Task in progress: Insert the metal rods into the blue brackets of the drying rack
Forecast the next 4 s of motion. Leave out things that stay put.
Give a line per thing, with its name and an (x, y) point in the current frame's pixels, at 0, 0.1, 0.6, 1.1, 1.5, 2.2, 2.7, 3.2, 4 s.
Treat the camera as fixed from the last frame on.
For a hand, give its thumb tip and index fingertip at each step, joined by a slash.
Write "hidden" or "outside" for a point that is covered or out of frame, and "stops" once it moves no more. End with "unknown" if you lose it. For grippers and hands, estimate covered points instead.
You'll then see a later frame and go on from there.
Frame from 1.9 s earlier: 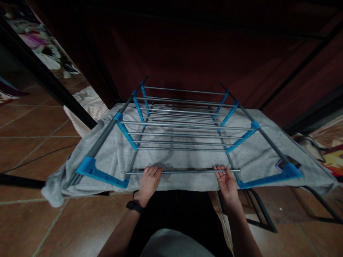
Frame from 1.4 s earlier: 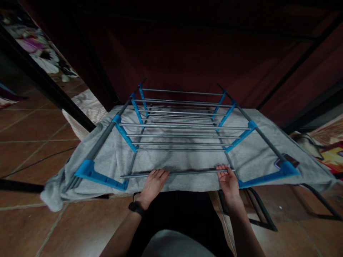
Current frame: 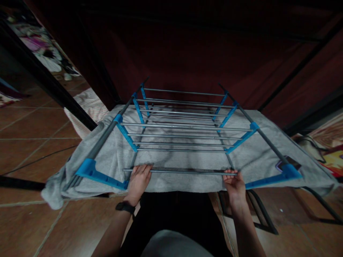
silver metal rod: (180, 171) (181, 171) (181, 170) (185, 171) (188, 171) (185, 171) (190, 174) (189, 174) (178, 173)
left hand: (150, 172)/(153, 168) (147, 171)/(150, 167) (141, 170)/(143, 164) (145, 171)/(147, 166) (150, 172)/(153, 168) (172, 176)/(176, 172) (178, 178)/(180, 174) (175, 184)/(177, 178) (167, 190)/(178, 183)
right hand: (237, 171)/(236, 173) (237, 170)/(236, 173) (238, 170)/(239, 174) (229, 169)/(230, 169) (214, 172)/(216, 170) (214, 169)/(212, 169) (211, 172)/(211, 172) (204, 169)/(205, 168) (201, 168)/(195, 161)

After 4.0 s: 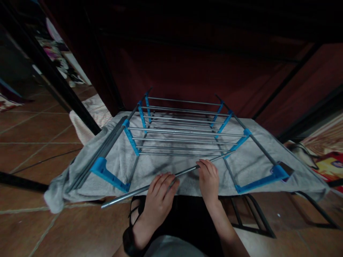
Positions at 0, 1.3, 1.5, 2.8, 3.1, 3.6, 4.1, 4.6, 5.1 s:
silver metal rod: (180, 173) (212, 156) (206, 160) (180, 178) (180, 178) (180, 178) (181, 177) stops
left hand: (170, 189)/(180, 182) (166, 179)/(174, 168) (160, 178)/(168, 169) (150, 179)/(155, 175) (159, 179)/(162, 175) (166, 180)/(168, 177) (162, 178)/(165, 175) (161, 180)/(162, 177) (157, 178)/(159, 176)
right hand: (201, 170)/(195, 163) (200, 162)/(199, 160) (201, 161)/(200, 158) (225, 176)/(232, 174) (224, 177)/(233, 176) (224, 177)/(233, 177) (226, 176)/(231, 179) (225, 176)/(226, 179) (226, 176)/(229, 181)

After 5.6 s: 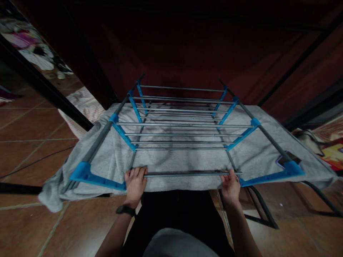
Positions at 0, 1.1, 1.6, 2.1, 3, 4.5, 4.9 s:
left hand: (144, 175)/(147, 169) (147, 175)/(151, 170) (152, 176)/(153, 173) (154, 177)/(151, 177) (155, 177)/(152, 176) (156, 183)/(154, 179) (156, 184)/(157, 181)

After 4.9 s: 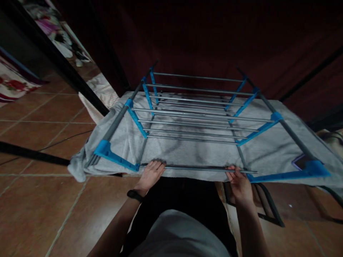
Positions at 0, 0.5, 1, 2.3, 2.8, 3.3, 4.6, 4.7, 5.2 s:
silver metal rod: (195, 168) (193, 169) (193, 168) (194, 168) (196, 171) (192, 173) (190, 174) (190, 174) (193, 176)
left hand: (164, 169)/(165, 166) (168, 171)/(167, 167) (168, 171)/(168, 167) (165, 171)/(165, 167) (165, 174)/(165, 169) (162, 179)/(163, 172) (159, 180)/(161, 174) (158, 180)/(160, 174) (148, 183)/(150, 179)
right hand: (235, 169)/(238, 169) (233, 169)/(236, 170) (232, 168)/(234, 169) (234, 167)/(235, 168) (235, 168)/(236, 170) (232, 170)/(233, 172) (230, 172)/(231, 174) (230, 172)/(231, 174) (229, 170)/(230, 171)

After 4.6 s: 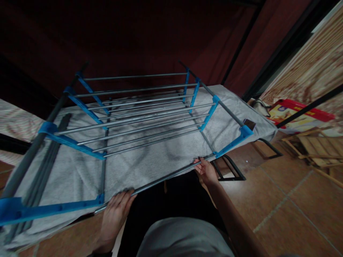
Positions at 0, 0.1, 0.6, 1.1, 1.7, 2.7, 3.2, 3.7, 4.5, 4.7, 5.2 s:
silver metal rod: (166, 177) (166, 177) (171, 177) (174, 175) (175, 175) (161, 179) (158, 179) (162, 177) (161, 176) (162, 176) (165, 174)
left hand: (133, 200)/(135, 192) (133, 201)/(134, 192) (123, 210)/(126, 204) (118, 216)/(121, 211) unknown
right hand: (200, 158)/(201, 159) (200, 158)/(201, 160) (198, 157)/(200, 158) (202, 154)/(200, 154) (203, 149)/(201, 150) (209, 147)/(210, 146) (205, 148)/(208, 145) stops

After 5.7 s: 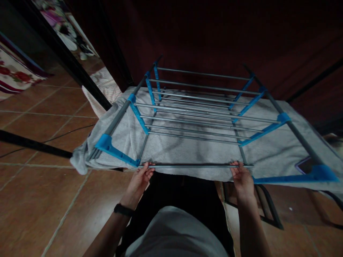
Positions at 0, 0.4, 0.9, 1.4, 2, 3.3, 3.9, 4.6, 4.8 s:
silver metal rod: (194, 166) (195, 163) (195, 160) (195, 160) (195, 159) (195, 160) (195, 159) (193, 160) (187, 159)
left hand: (150, 164)/(150, 165) (153, 161)/(151, 162) (155, 157)/(153, 156) (156, 154)/(154, 157) (161, 154)/(158, 155) (161, 154)/(158, 154) (160, 153)/(156, 156) (162, 154)/(159, 155) (164, 155)/(161, 157)
right hand: (239, 164)/(241, 165) (239, 164)/(240, 164) (238, 164)/(240, 165) (237, 166)/(240, 166) (237, 165)/(239, 167) (237, 165)/(239, 168) (237, 165)/(239, 167) (224, 168)/(225, 166) (217, 168)/(219, 167)

